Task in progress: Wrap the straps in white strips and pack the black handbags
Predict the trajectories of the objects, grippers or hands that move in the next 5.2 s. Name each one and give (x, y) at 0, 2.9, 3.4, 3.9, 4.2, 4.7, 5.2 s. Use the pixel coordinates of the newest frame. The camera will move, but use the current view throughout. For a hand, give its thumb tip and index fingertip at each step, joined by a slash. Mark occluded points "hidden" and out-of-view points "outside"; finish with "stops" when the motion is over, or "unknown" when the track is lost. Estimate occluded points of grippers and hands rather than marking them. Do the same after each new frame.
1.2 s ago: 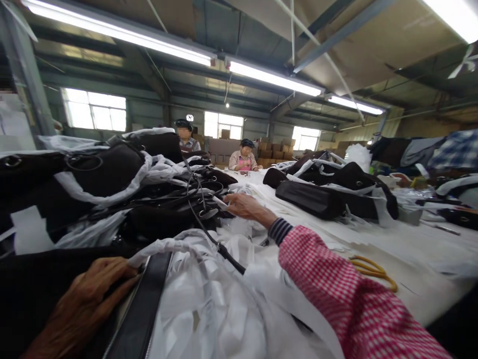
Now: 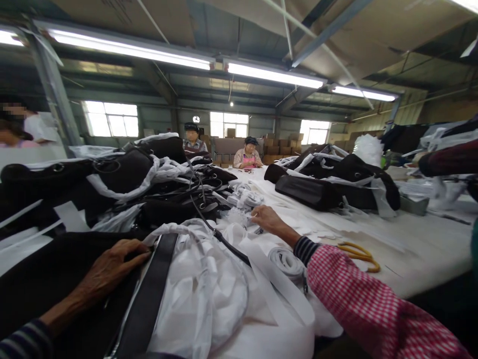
black handbag with zipper: (82, 294) hidden (92, 326) (101, 327) (93, 344) outside outside
right hand: (253, 220)/(251, 220) (313, 296)/(305, 295) unknown

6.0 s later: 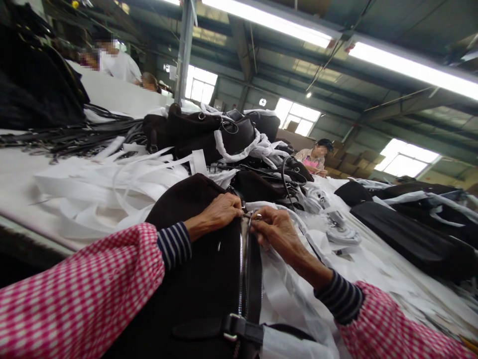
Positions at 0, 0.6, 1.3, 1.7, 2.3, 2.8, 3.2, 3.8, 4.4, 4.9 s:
black handbag with zipper: (202, 274) (199, 273) (199, 267) (202, 272) (218, 254) (212, 264) (211, 265) (207, 270) (212, 267) (203, 275)
coiled white-wrapped strap: hidden hidden (265, 246) (272, 247) (273, 251) (270, 247) (270, 249) (271, 251) (270, 250) (275, 247)
left hand: (241, 214)/(238, 217) (243, 221)/(242, 224) (240, 222)/(239, 220) (248, 202)/(241, 204) (263, 203)/(256, 206) (265, 217)/(256, 213) (265, 219)/(255, 223) (260, 222)/(253, 226) (267, 222)/(258, 223) (248, 225)/(253, 230)
right hand: (252, 222)/(252, 222) (247, 226)/(245, 225) (245, 227)/(243, 225) (259, 222)/(255, 219) (265, 224)/(257, 219) (266, 214)/(260, 216) (264, 216)/(261, 218) (258, 219)/(257, 223) (263, 218)/(266, 223) (268, 228)/(269, 229)

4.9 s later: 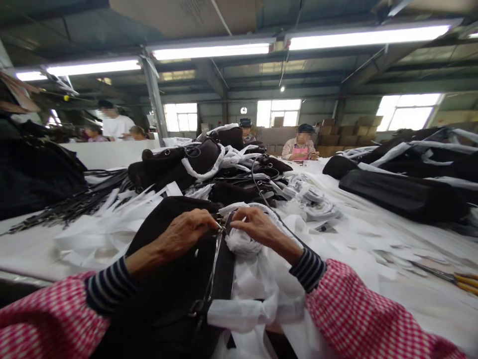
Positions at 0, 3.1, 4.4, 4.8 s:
black handbag with zipper: (176, 279) (149, 242) (238, 196) (218, 125)
coiled white-wrapped strap: (243, 241) (184, 217) (248, 173) (259, 135)
right hand: (231, 228)/(234, 228) (218, 218)/(230, 210) (278, 156)/(279, 155) unknown

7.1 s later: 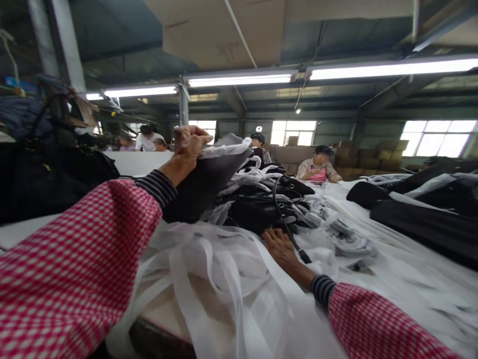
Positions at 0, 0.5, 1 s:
black handbag with white-wrapped handles: (202, 182) (218, 257) (205, 238)
left hand: (213, 134)/(209, 138) (174, 215)/(169, 203) (174, 211)/(178, 197)

